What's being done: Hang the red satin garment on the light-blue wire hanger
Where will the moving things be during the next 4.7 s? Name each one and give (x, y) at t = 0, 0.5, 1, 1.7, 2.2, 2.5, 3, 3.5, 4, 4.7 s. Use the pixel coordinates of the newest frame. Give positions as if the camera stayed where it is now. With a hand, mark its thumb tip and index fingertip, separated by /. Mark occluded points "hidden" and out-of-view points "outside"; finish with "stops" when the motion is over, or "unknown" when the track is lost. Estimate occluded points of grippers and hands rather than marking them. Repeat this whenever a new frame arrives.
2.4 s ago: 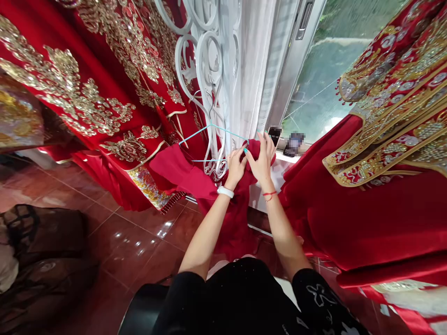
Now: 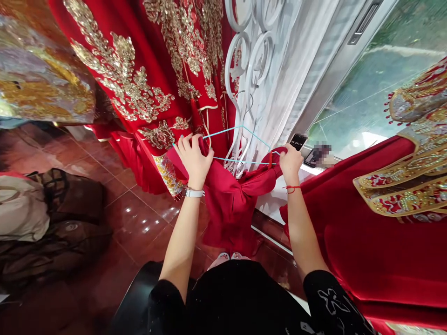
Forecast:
red satin garment: (233, 197) (235, 201) (233, 203) (236, 206) (239, 206) (241, 208) (239, 209) (233, 216) (232, 214) (227, 212)
left hand: (208, 148)/(200, 134) (194, 154)/(200, 147) (200, 166)/(199, 160) (199, 157)/(199, 156) (204, 159)/(202, 160) (209, 159)/(205, 163) (182, 179)/(182, 179) (194, 194)/(191, 194) (201, 188)/(199, 183) (195, 184)/(182, 188)
right hand: (283, 153)/(278, 150) (285, 164)/(285, 158) (273, 164)/(277, 162) (283, 152)/(278, 148) (291, 153)/(288, 155) (311, 157)/(302, 164) (299, 160)/(297, 165) (266, 178)/(270, 172) (264, 173)/(265, 175) (246, 162)/(247, 163)

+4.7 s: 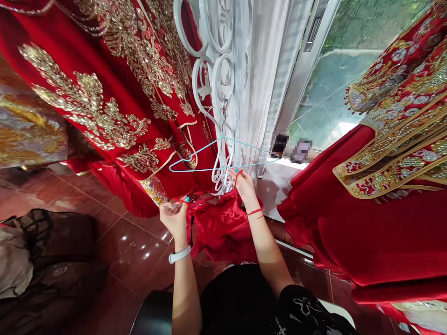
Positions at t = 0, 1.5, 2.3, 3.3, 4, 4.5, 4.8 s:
red satin garment: (222, 223) (224, 223) (225, 224) (239, 220) (236, 214) stops
left hand: (186, 201)/(173, 208) (193, 179)/(180, 161) (203, 173)/(200, 179) (201, 173)/(191, 181) (199, 172)/(190, 179) stops
right hand: (233, 170)/(235, 171) (240, 173)/(241, 174) (241, 173)/(241, 175) (291, 167)/(289, 164) (268, 149)/(267, 151) (264, 151)/(266, 155) (264, 152)/(264, 157)

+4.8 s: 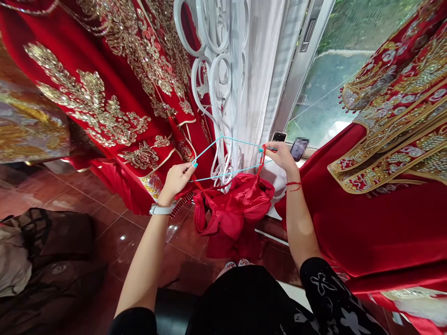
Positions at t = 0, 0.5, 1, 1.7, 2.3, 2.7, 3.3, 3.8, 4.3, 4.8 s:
red satin garment: (234, 210) (232, 212) (231, 211) (229, 219) (226, 220) (226, 217) (225, 219) (222, 217) (223, 215) (226, 211)
left hand: (196, 167)/(186, 176) (196, 168)/(191, 177) (195, 188)/(186, 175) (196, 212)/(196, 208) (182, 207)/(177, 212) (176, 197)/(177, 195) (175, 187)/(174, 182) (192, 174)/(193, 174) (197, 179)/(196, 173) (198, 174)/(191, 179)
right hand: (261, 150)/(261, 154) (263, 151)/(258, 155) (265, 164)/(262, 152) (205, 178)/(211, 173) (197, 179)/(204, 179) (198, 179)/(205, 179) (198, 180)/(205, 180) (201, 180)/(207, 180) (202, 178)/(209, 179) (232, 180)/(232, 179)

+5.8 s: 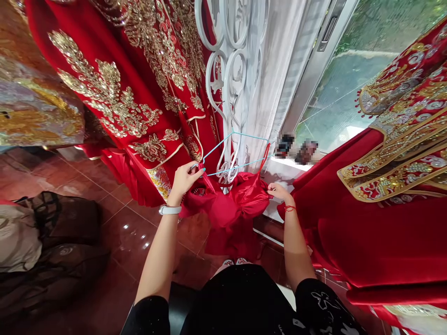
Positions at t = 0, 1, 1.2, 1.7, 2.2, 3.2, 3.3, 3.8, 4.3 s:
left hand: (203, 171)/(192, 175) (205, 170)/(192, 174) (204, 170)/(193, 174) (203, 170)/(191, 173) (203, 170)/(192, 174) (195, 185)/(190, 176) (192, 183)/(189, 174) (192, 180)/(187, 172) (184, 178)/(182, 179)

